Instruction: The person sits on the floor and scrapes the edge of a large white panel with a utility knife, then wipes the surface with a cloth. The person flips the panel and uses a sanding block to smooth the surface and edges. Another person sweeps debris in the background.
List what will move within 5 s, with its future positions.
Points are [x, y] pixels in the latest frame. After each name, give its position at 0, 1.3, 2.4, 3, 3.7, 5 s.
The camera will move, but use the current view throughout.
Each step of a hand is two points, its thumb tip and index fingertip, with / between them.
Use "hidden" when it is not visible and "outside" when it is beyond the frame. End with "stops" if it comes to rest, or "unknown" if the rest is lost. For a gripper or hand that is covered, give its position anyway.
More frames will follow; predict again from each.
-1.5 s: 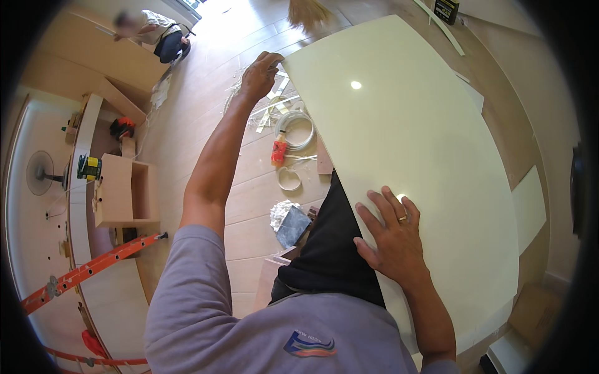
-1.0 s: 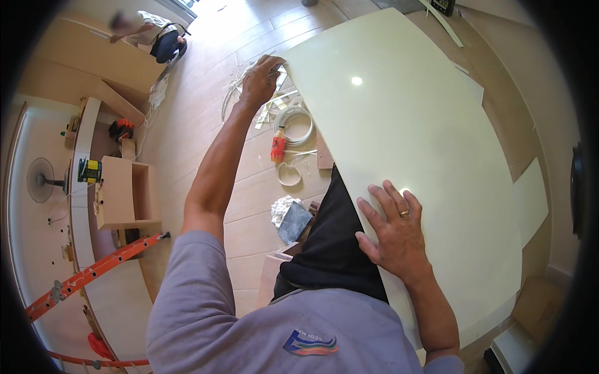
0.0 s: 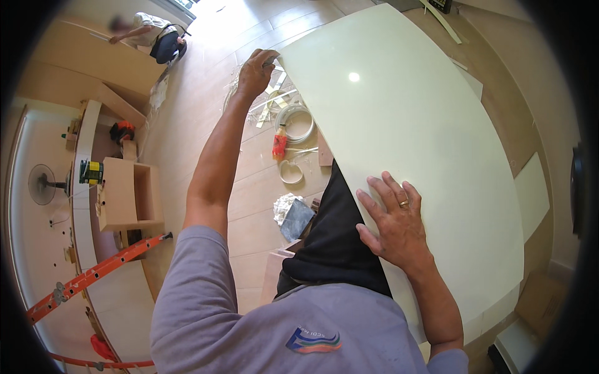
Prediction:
large white panel: hidden [423, 168] [418, 155] [431, 170] [436, 184] [421, 148]
small utility knife blade: [273, 61] hidden [278, 65] [298, 105] [333, 171] [297, 74]
left hand: [272, 67]/[275, 56] [326, 163]/[338, 154] [279, 71]/[284, 61] [300, 111]/[307, 98] [332, 168]/[344, 159] [299, 81]/[302, 69]

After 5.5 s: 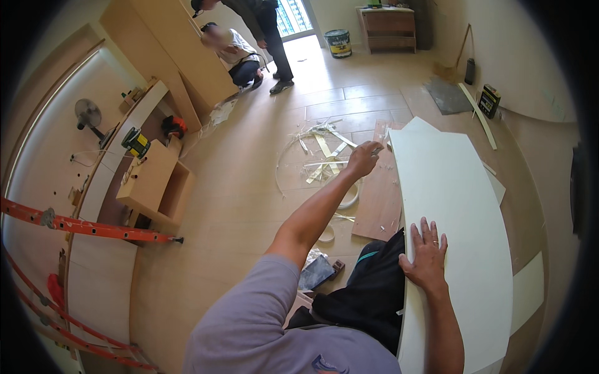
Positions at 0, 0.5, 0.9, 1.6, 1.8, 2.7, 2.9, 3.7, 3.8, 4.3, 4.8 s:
large white panel: [449, 220] [458, 240] [458, 240] [456, 246] [457, 246] [455, 250] [457, 254] [459, 257] [460, 257] [458, 262] [451, 256]
small utility knife blade: [376, 151] [377, 148] [379, 152] [385, 185] [388, 205] [384, 200] [386, 214] [385, 224] [385, 225] [383, 282] [366, 226]
left hand: [376, 156]/[379, 145] [378, 154]/[383, 145] [378, 158]/[385, 151] [385, 189]/[394, 183] [389, 205]/[398, 200] [385, 205]/[394, 198] [388, 214]/[398, 208] [387, 228]/[398, 220] [387, 227]/[398, 219] [381, 285]/[400, 284] [373, 233]/[374, 218]
right hand: [404, 257]/[416, 225] [397, 256]/[410, 226] [396, 255]/[408, 226] [398, 255]/[416, 222] [400, 255]/[421, 219] [389, 258]/[424, 214] [395, 250]/[426, 213] unknown

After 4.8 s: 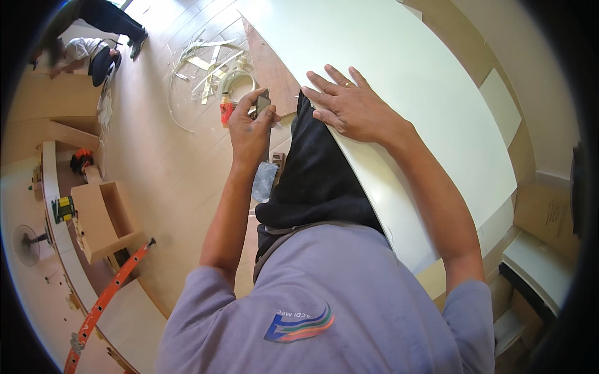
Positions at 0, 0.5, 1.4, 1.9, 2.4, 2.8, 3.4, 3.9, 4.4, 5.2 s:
large white panel: [386, 89] [389, 79] [394, 75] [398, 82] [402, 83] [393, 91] [388, 92] [389, 93] stops
small utility knife blade: [261, 105] [281, 87] [310, 136] [310, 133] [289, 109] [276, 76] [297, 69] [302, 75] [313, 104] hidden
left hand: [273, 108]/[266, 92] [291, 91]/[286, 75] [318, 145]/[325, 122] [318, 138]/[321, 125] [299, 117]/[302, 101] [287, 82]/[286, 69] [298, 77]/[301, 64] [302, 79]/[309, 70] [312, 109]/[319, 98] [322, 182]/[339, 173]
right hand: [319, 111]/[308, 87] [340, 87]/[338, 75] [339, 74]/[341, 63] [375, 62]/[389, 49] [379, 57]/[394, 45] [374, 47]/[391, 41] [369, 45]/[386, 42] [369, 44]/[387, 40] [367, 42]/[388, 40] [369, 40]/[394, 34]

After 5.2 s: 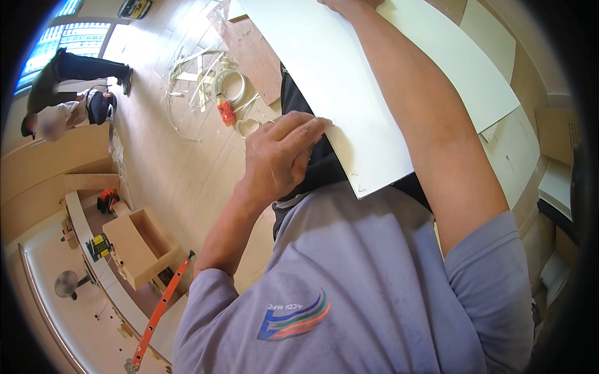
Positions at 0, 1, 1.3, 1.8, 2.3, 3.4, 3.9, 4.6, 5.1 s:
large white panel: [370, 42] [362, 24] [363, 25] [364, 19] [368, 14] [370, 10] [369, 14] [345, 18] [340, 5]
small utility knife blade: hidden [297, 141] [309, 177] [278, 151] [313, 164] [296, 131] [285, 188] [238, 103] [241, 95]
left hand: [309, 138]/[322, 124] [306, 158]/[312, 143] [309, 188]/[321, 180] [289, 169]/[299, 157] [311, 173]/[318, 162] [301, 143]/[301, 129] [285, 198]/[295, 190] [241, 98]/[238, 92] [246, 90]/[246, 86]
right hand: outside outside outside outside outside outside outside [276, 46]/[278, 22] [296, 57]/[278, 38]

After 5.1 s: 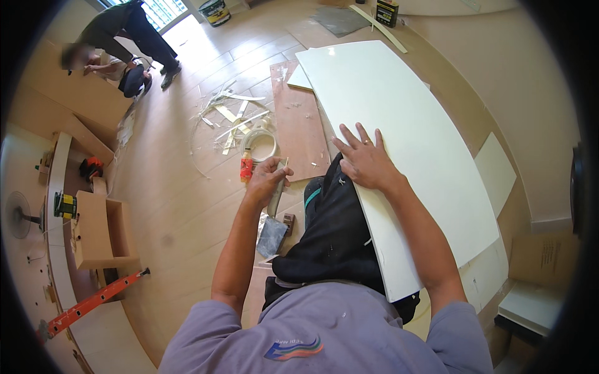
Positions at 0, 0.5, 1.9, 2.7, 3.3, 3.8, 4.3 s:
large white panel: [398, 136] [398, 139] [381, 127] [384, 129] [386, 131] [393, 135] [402, 141]
small utility knife blade: [281, 169] [273, 119] [266, 77] [275, 92] [292, 111] hidden hidden
left hand: [289, 168]/[287, 163] [280, 122]/[278, 118] [265, 79]/[268, 71] [276, 93]/[281, 84] [292, 113]/[297, 105] [308, 140]/[315, 131] [317, 164]/[326, 153]
right hand: [344, 164]/[337, 139] [362, 209]/[350, 180] [356, 212]/[341, 184] [357, 211]/[343, 184] [357, 211]/[343, 183] [356, 208]/[344, 170] [353, 200]/[354, 154]

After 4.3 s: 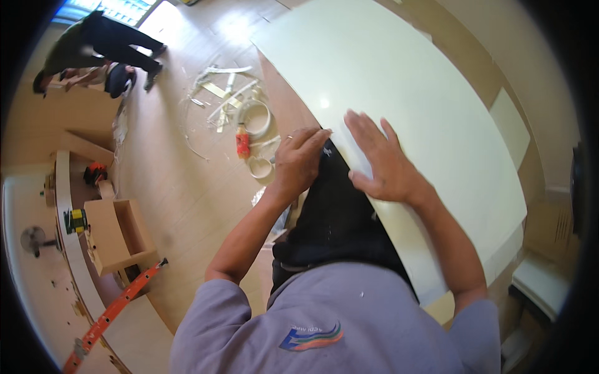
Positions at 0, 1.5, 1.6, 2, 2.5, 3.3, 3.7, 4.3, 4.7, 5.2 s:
large white panel: [407, 105] [384, 91] [384, 91] [391, 94] [404, 106] [413, 126] [412, 120] [417, 126] stops
small utility knife blade: hidden [257, 62] [258, 63] [274, 77] [301, 122] [307, 108] [318, 96] [327, 125] [324, 120] [319, 115]
left hand: [310, 137]/[318, 124] [257, 62]/[261, 54] [258, 64]/[262, 55] [273, 80]/[279, 69] [302, 118]/[309, 108] [311, 112]/[311, 97] [318, 102]/[320, 89] [325, 126]/[334, 117] [334, 166]/[344, 155] [318, 117]/[328, 105]
right hand: [354, 176]/[350, 123] [350, 184]/[342, 142] [351, 184]/[342, 142] [351, 179]/[342, 137] [350, 174]/[344, 124] [345, 132]/[346, 103] [357, 113]/[343, 92] [349, 106]/[342, 87] [350, 106]/[342, 85] [348, 98]/[342, 85]

